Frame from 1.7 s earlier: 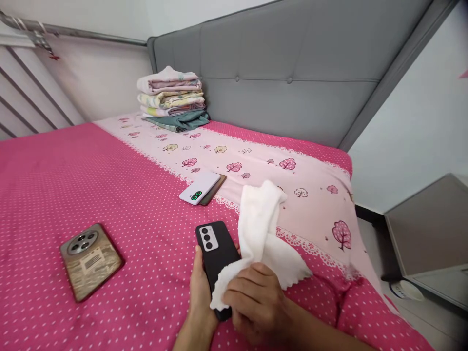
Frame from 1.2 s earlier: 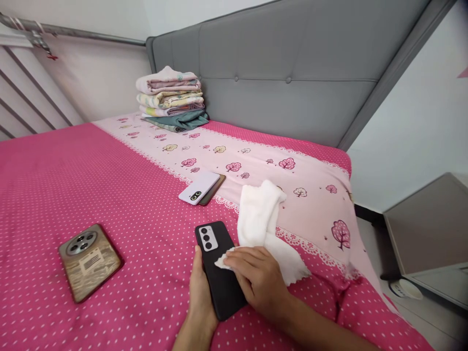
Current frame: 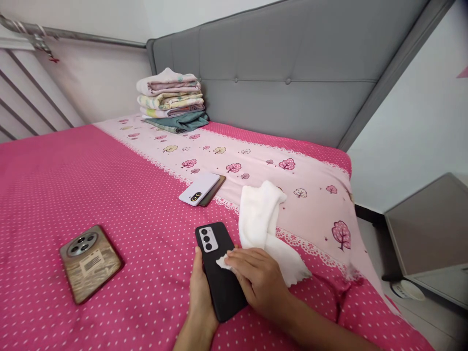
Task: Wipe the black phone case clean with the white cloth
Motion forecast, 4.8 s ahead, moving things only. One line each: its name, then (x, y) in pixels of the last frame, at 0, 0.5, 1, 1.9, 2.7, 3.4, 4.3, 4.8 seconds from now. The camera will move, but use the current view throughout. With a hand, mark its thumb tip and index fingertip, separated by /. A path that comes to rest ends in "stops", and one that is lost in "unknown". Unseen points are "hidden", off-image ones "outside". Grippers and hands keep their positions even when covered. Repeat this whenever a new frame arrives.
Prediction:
right hand: (239, 267)/(224, 263) (233, 284)/(218, 284) (231, 286)/(214, 288) (234, 286)/(220, 286) (239, 268)/(226, 264) (232, 296)/(217, 298) (239, 270)/(224, 267) (233, 292)/(217, 292)

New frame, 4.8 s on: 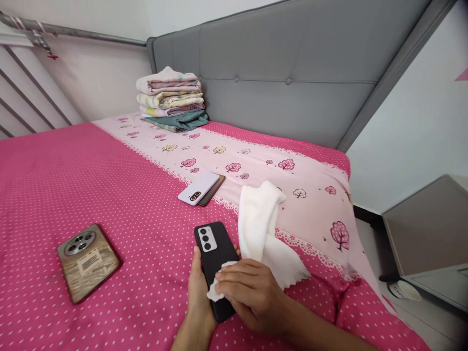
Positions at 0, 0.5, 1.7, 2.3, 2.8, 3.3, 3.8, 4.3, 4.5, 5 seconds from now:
right hand: (231, 294)/(215, 294) (236, 271)/(220, 267) (237, 269)/(224, 264) (232, 280)/(218, 276) (238, 270)/(226, 267) (232, 292)/(217, 292) (239, 267)/(226, 263) (232, 289)/(218, 289) (231, 294)/(216, 295) (236, 271)/(222, 267)

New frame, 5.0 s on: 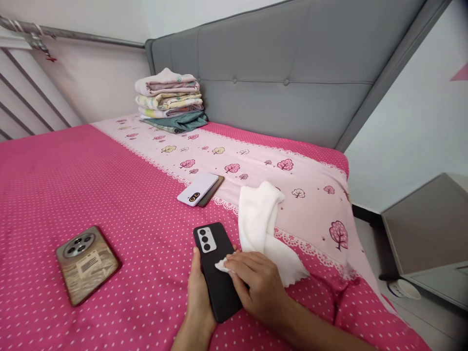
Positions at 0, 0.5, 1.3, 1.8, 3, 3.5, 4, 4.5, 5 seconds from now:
right hand: (236, 270)/(222, 266) (232, 284)/(218, 284) (236, 271)/(223, 266) (230, 291)/(216, 291) (232, 281)/(219, 279) (231, 288)/(217, 286) (237, 271)/(223, 268) (231, 286)/(217, 284) (238, 268)/(225, 264)

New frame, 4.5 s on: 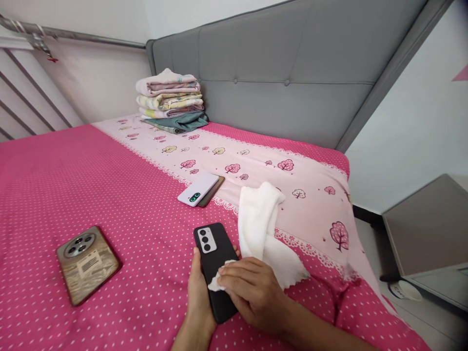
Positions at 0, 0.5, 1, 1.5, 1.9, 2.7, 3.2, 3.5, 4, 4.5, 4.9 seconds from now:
right hand: (231, 288)/(217, 286) (238, 269)/(225, 265) (230, 296)/(215, 295) (235, 274)/(220, 271) (235, 275)/(221, 272) (232, 280)/(217, 277) (237, 272)/(223, 269) (231, 290)/(216, 288) (235, 274)/(220, 271) (237, 271)/(224, 268) (230, 298)/(215, 297)

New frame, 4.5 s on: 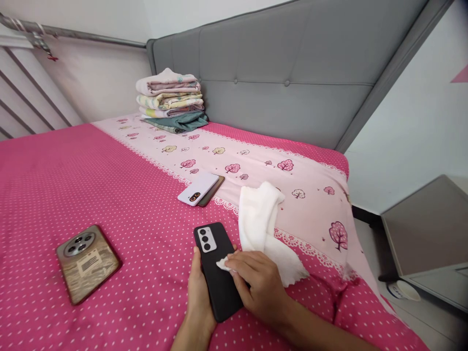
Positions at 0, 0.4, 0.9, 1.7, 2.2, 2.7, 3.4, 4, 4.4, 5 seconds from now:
right hand: (237, 269)/(224, 267) (230, 295)/(216, 295) (231, 285)/(216, 283) (234, 278)/(219, 277) (230, 292)/(215, 291) (236, 273)/(221, 270) (237, 269)/(223, 266) (231, 284)/(217, 281) (231, 279)/(218, 277) (236, 270)/(223, 267)

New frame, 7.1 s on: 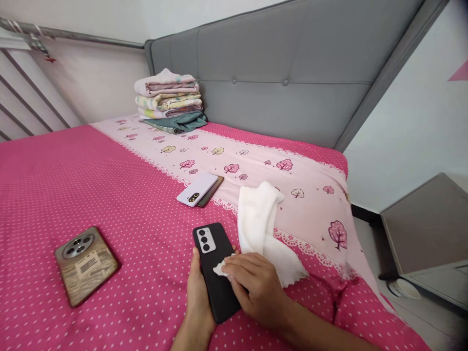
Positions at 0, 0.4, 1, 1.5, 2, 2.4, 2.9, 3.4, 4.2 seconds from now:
right hand: (235, 275)/(221, 272) (229, 291)/(217, 290) (230, 289)/(216, 288) stops

